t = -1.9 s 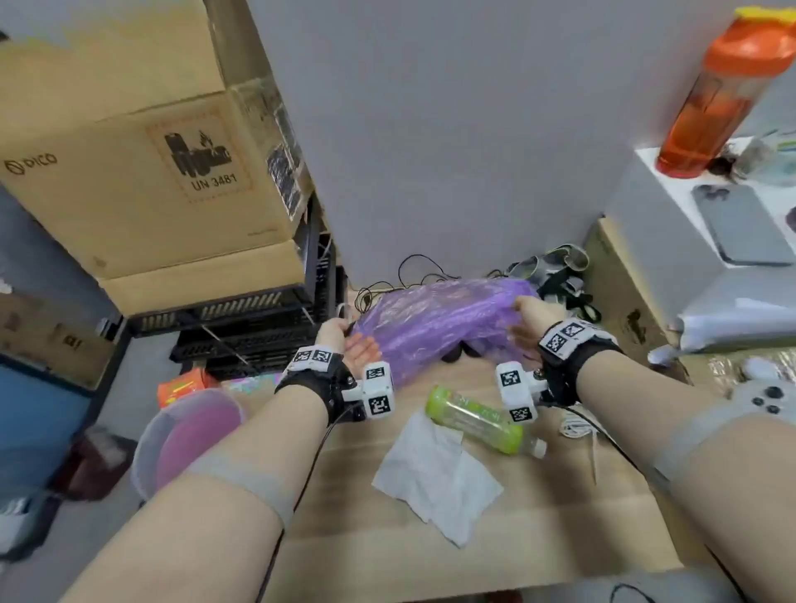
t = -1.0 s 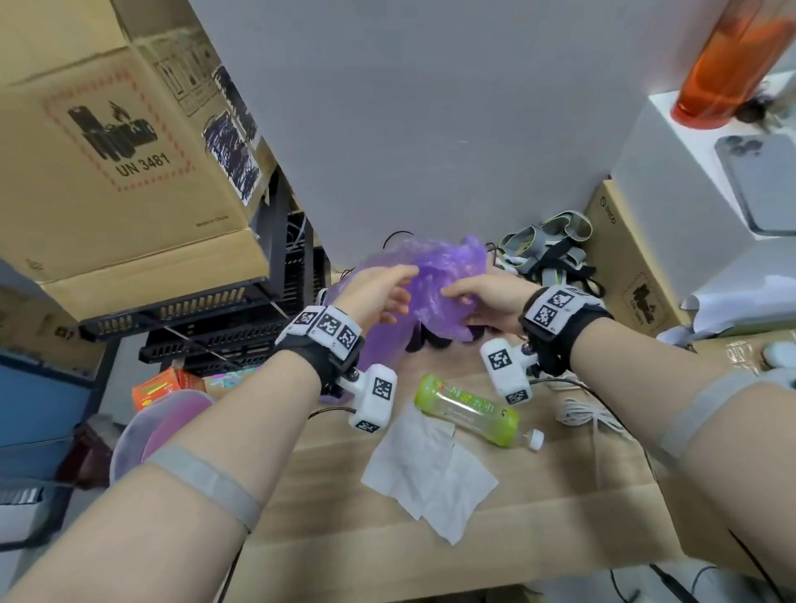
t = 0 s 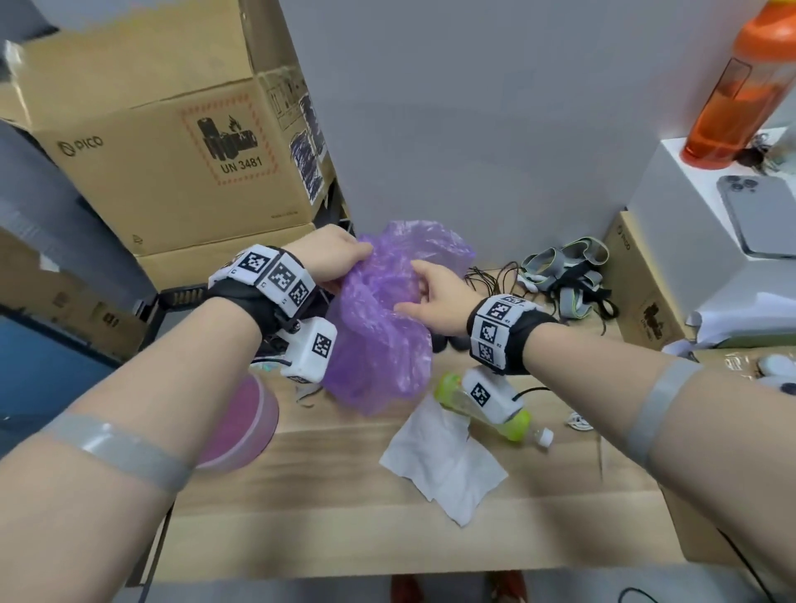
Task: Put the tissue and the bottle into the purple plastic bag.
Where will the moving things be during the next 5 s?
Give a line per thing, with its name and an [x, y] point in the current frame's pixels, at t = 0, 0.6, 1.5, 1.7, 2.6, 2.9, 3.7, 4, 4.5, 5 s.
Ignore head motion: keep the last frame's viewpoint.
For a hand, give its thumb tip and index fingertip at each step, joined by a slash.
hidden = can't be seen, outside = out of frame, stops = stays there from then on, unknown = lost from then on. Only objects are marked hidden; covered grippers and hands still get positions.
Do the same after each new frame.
purple plastic bag: [388, 317] [399, 305] [427, 322] [435, 341] [410, 344] [388, 337] [392, 346] [395, 340] [380, 338] [368, 338]
white tissue: [443, 459] [443, 459] [427, 461] [424, 464] [410, 350] [401, 325] [427, 357] [431, 347] [439, 340] [414, 357]
plastic bottle with green label: [490, 409] [490, 409] [490, 409] [490, 409] [490, 409] [490, 409] [500, 422] [556, 279] [419, 347] [409, 382]
left hand: [370, 252]/[365, 275] [328, 260]/[357, 269] [351, 348]/[355, 294] [359, 361]/[366, 310] [350, 347]/[390, 306] [318, 311]/[338, 270] [292, 319]/[324, 294] [310, 305]/[337, 279] [340, 303]/[359, 271] [314, 301]/[318, 244]
right hand: [400, 305]/[400, 287] [468, 257]/[469, 244] [462, 505]/[427, 440] [459, 494]/[437, 454] [398, 359]/[402, 333] [439, 338]/[430, 336] [506, 440]/[518, 416] [558, 335]/[578, 303] [454, 355]/[446, 312] [455, 353]/[482, 345]

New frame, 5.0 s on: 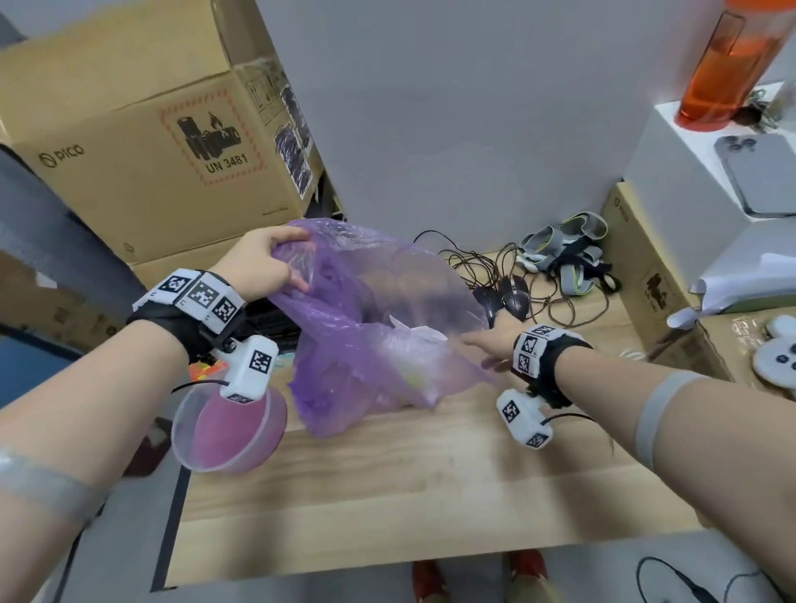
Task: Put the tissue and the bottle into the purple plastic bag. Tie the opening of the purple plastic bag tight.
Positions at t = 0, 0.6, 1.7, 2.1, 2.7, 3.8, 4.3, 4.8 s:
purple plastic bag: [369, 329] [402, 275] [434, 299] [426, 347] [439, 278] [455, 250] [461, 251] [469, 262]
left hand: [311, 296]/[311, 238] [280, 234]/[315, 193] [438, 230]/[461, 226] [445, 219]/[420, 172] [462, 297]/[459, 237] [482, 222]/[472, 235] [490, 217]/[482, 237] [511, 269]/[484, 274]
right hand: [458, 339]/[485, 329] [446, 182]/[454, 187] [427, 304]/[447, 236] [411, 279]/[414, 286] [428, 201]/[415, 219] [434, 280]/[427, 262] [434, 289]/[431, 279] [518, 342]/[509, 335]

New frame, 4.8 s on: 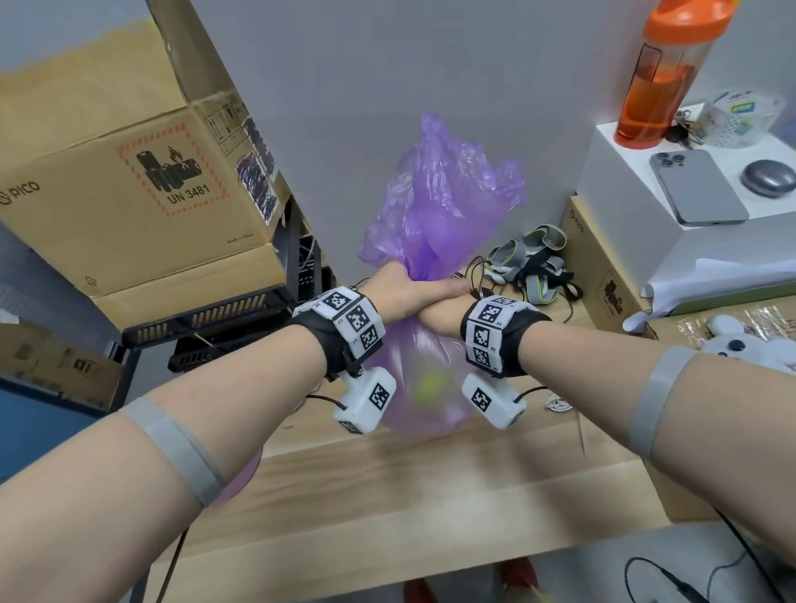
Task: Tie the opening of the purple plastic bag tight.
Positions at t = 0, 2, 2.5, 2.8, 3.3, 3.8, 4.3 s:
purple plastic bag: [429, 280] [496, 270] [456, 327] [432, 361] [424, 360] [438, 380] [450, 370]
left hand: [466, 286]/[443, 290] [451, 236]/[446, 248] unknown
right hand: [480, 355]/[473, 348] [412, 298]/[401, 296] unknown

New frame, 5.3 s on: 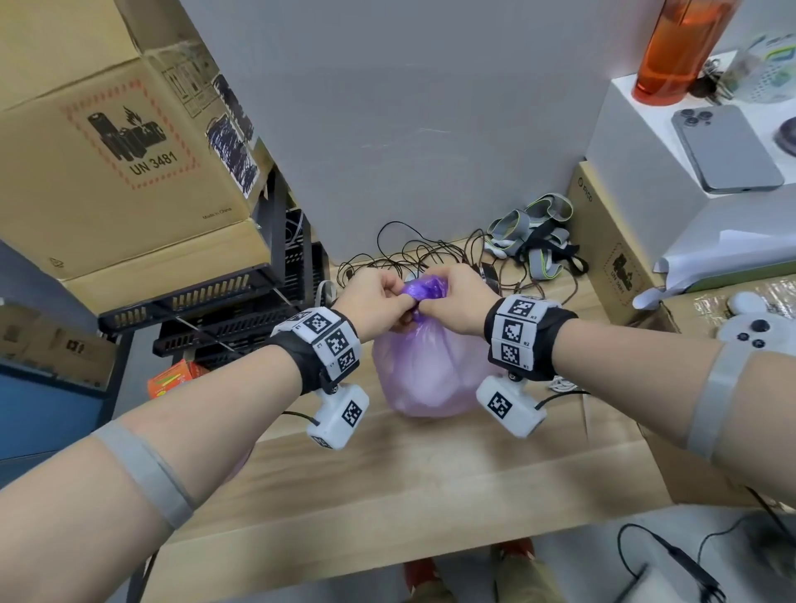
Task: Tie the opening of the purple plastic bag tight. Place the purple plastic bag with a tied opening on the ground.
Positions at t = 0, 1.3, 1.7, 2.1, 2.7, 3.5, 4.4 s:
purple plastic bag: [432, 361] [439, 361] [430, 378] [429, 351] [423, 371] [400, 412] outside
left hand: [411, 301]/[411, 306] [418, 310]/[420, 315] [416, 310]/[418, 306] [403, 306]/[415, 300] [415, 308]/[423, 299] [394, 332]/[388, 344] outside
right hand: [420, 306]/[416, 297] [435, 313]/[423, 300] [433, 318]/[411, 307] [433, 304]/[422, 297] [418, 291]/[427, 292] [400, 284]/[408, 289] outside

